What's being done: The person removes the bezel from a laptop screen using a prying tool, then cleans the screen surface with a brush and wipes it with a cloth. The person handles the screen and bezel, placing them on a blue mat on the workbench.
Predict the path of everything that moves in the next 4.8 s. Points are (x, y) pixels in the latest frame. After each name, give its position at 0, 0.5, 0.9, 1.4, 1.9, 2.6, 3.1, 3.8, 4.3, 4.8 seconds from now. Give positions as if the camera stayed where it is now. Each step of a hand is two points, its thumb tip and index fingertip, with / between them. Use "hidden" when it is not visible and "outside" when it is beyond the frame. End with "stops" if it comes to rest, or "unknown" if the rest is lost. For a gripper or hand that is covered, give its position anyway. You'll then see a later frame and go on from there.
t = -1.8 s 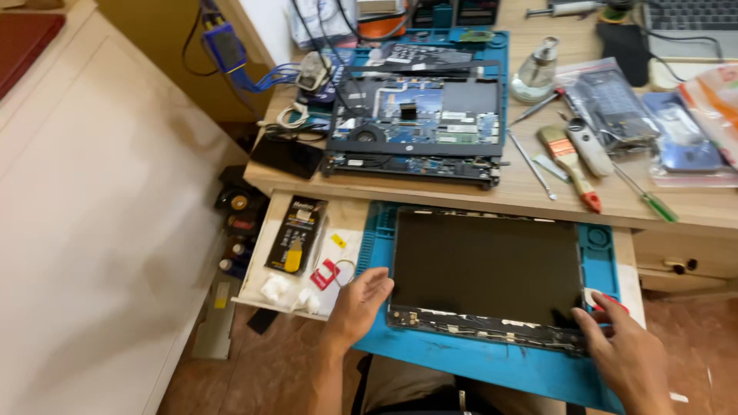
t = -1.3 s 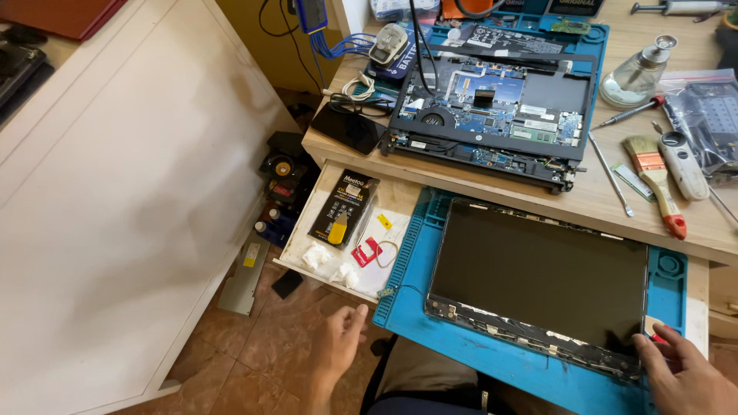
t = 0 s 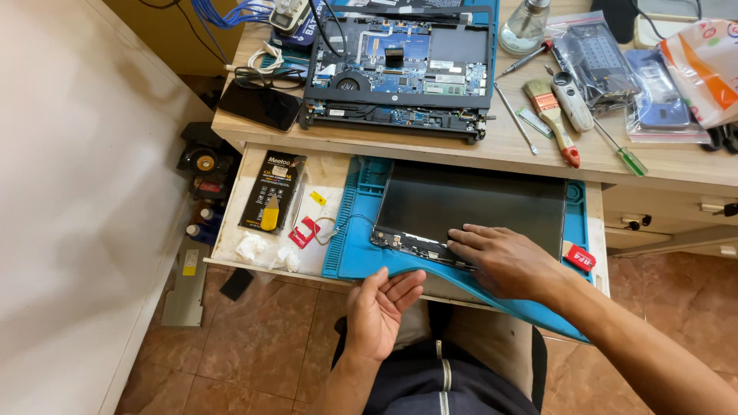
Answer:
laptop screen assembly: (470, 217) (469, 220) (474, 220) (471, 231) (447, 253) (461, 239) (541, 102) (465, 238) (463, 245) (461, 246)
blue silicone work mat: (461, 236) (469, 251) stops
left hand: (386, 277)/(401, 279) (368, 308)/(371, 314) (410, 207)/(383, 198) (400, 222)/(377, 217) (376, 250)/(351, 252) (376, 247)/(355, 229) (369, 163)/(348, 119) (362, 212)/(359, 232) (372, 217)/(378, 235) (376, 236)/(394, 219)
right hand: (478, 278)/(450, 251) (558, 243)/(571, 218) (541, 249)/(575, 221) (540, 256)/(570, 225) (520, 274)/(544, 239) (550, 281)/(581, 248) (680, 171)/outside (549, 264)/(568, 237) (537, 270)/(546, 245) (533, 271)/(543, 247)

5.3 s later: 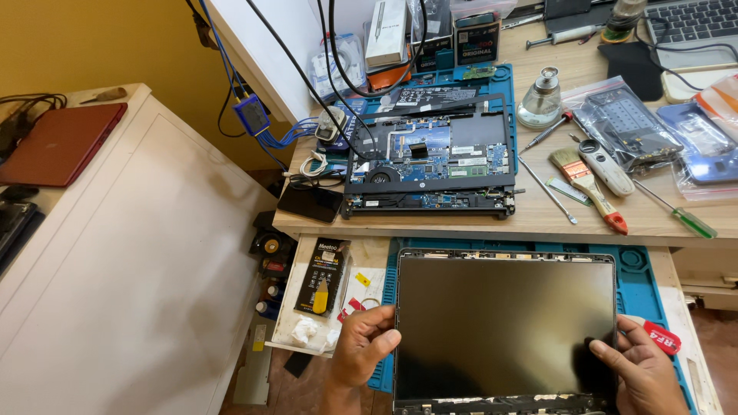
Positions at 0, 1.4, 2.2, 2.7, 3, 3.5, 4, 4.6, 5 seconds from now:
laptop screen assembly: (505, 331) (493, 317) (496, 315) (493, 332) (489, 331) (486, 331) (468, 324) (514, 316) (516, 317)
left hand: (400, 338)/(418, 317) (377, 253)/(374, 280) (394, 256)/(392, 238) (393, 266)/(395, 246) (390, 267)/(392, 248) (380, 274)/(391, 247) (337, 292)/(383, 263) (367, 280)/(411, 256) (372, 276)/(421, 250)
right hand: (597, 351)/(605, 320) (601, 350)/(614, 321) (617, 345)/(601, 320) (625, 346)/(602, 325) (624, 345)/(600, 322) (627, 346)/(609, 325) (611, 334)/(592, 315) (637, 336)/(629, 320) (638, 337)/(627, 318)

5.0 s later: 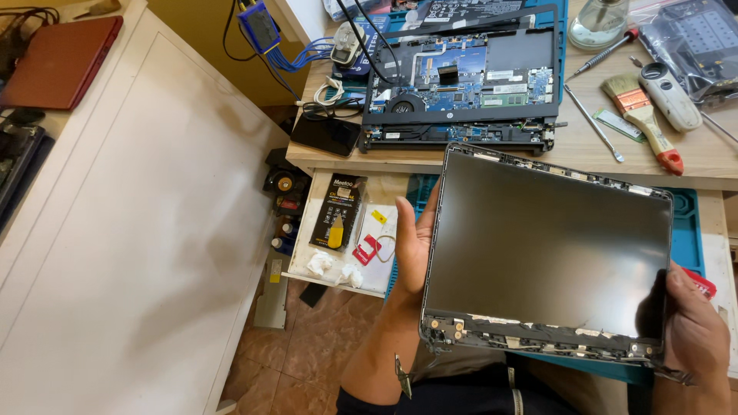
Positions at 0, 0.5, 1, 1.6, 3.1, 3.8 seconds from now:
laptop screen assembly: (548, 256) (542, 256) (542, 256) (489, 285) (458, 266) (432, 252)
thin metal spudger: (594, 123) (594, 123) (594, 123) (594, 123) (612, 118) outside
left hand: (401, 205)/(456, 179) (395, 207)/(445, 186) (395, 204)/(447, 183) (388, 267)/(388, 250) (366, 258)/(386, 253) (326, 280)/(333, 256)
right hand: (674, 282)/(664, 263) (670, 280)/(663, 265) (670, 284)/(669, 269) (644, 287)/(623, 269) (640, 151)/(632, 137) outside

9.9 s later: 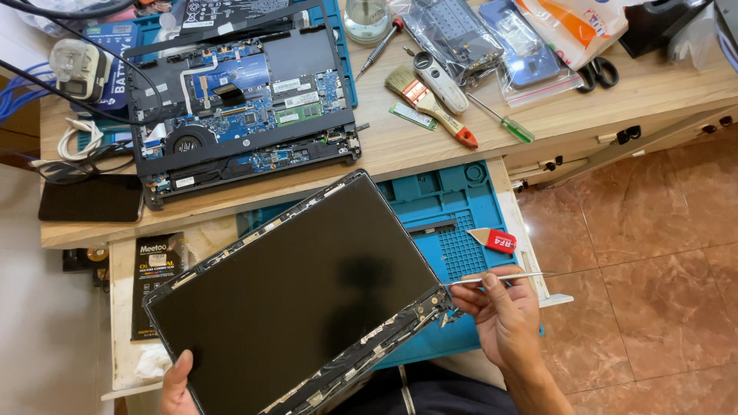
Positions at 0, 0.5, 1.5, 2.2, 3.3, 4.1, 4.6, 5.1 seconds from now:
laptop screen assembly: (297, 303) (304, 301) (330, 285) (340, 282) (345, 277) (352, 272) (345, 280) (346, 278)
thin metal spudger: (500, 278) (537, 276) (480, 286) (471, 287) (550, 172) (361, 82) (515, 166) (527, 320)
long black plastic strip: (430, 228) (430, 228) (430, 228) (430, 228) (478, 197) (263, 103) (245, 112) (245, 112)
left hand: (189, 387)/(191, 357) (201, 372)/(201, 352) (223, 295)/(243, 284) (243, 284)/(248, 293) (240, 290)/(247, 287) (248, 280)/(247, 271) (251, 293)/(239, 284) (410, 307)/(414, 300)
right hand: (490, 282)/(491, 281) (518, 283)/(508, 274) (464, 316)/(458, 299) (466, 312)/(462, 293) (556, 198)/(555, 187) (358, 105)/(359, 96) (497, 172)/(472, 179) (492, 325)/(495, 319)

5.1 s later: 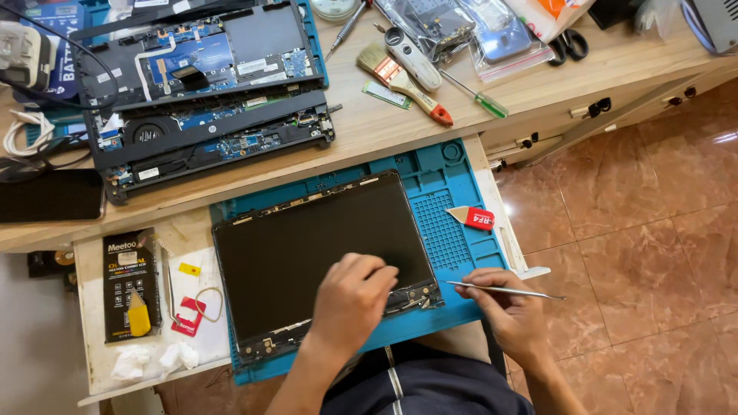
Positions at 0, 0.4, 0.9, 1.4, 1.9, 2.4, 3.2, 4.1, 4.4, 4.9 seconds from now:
thin metal spudger: (505, 290) (496, 302) (497, 305) (513, 299) (484, 267) (451, 233) stops
left hand: (391, 286)/(395, 278) (432, 292)/(429, 293) (435, 292)/(434, 295) (428, 276)/(425, 282) (432, 304)/(428, 279) (436, 287)/(430, 280) (421, 315)/(427, 293) (431, 321)/(439, 310) (426, 325)/(441, 312) (426, 326)/(439, 314)
right hand: (472, 298)/(474, 292) (463, 303)/(467, 298) (464, 302)/(467, 300) (476, 297)/(484, 297) (476, 264)/(462, 247) (449, 280)/(450, 277) (451, 310)/(445, 308) (457, 290)/(459, 284) (441, 288)/(441, 286) (442, 287)/(444, 291)

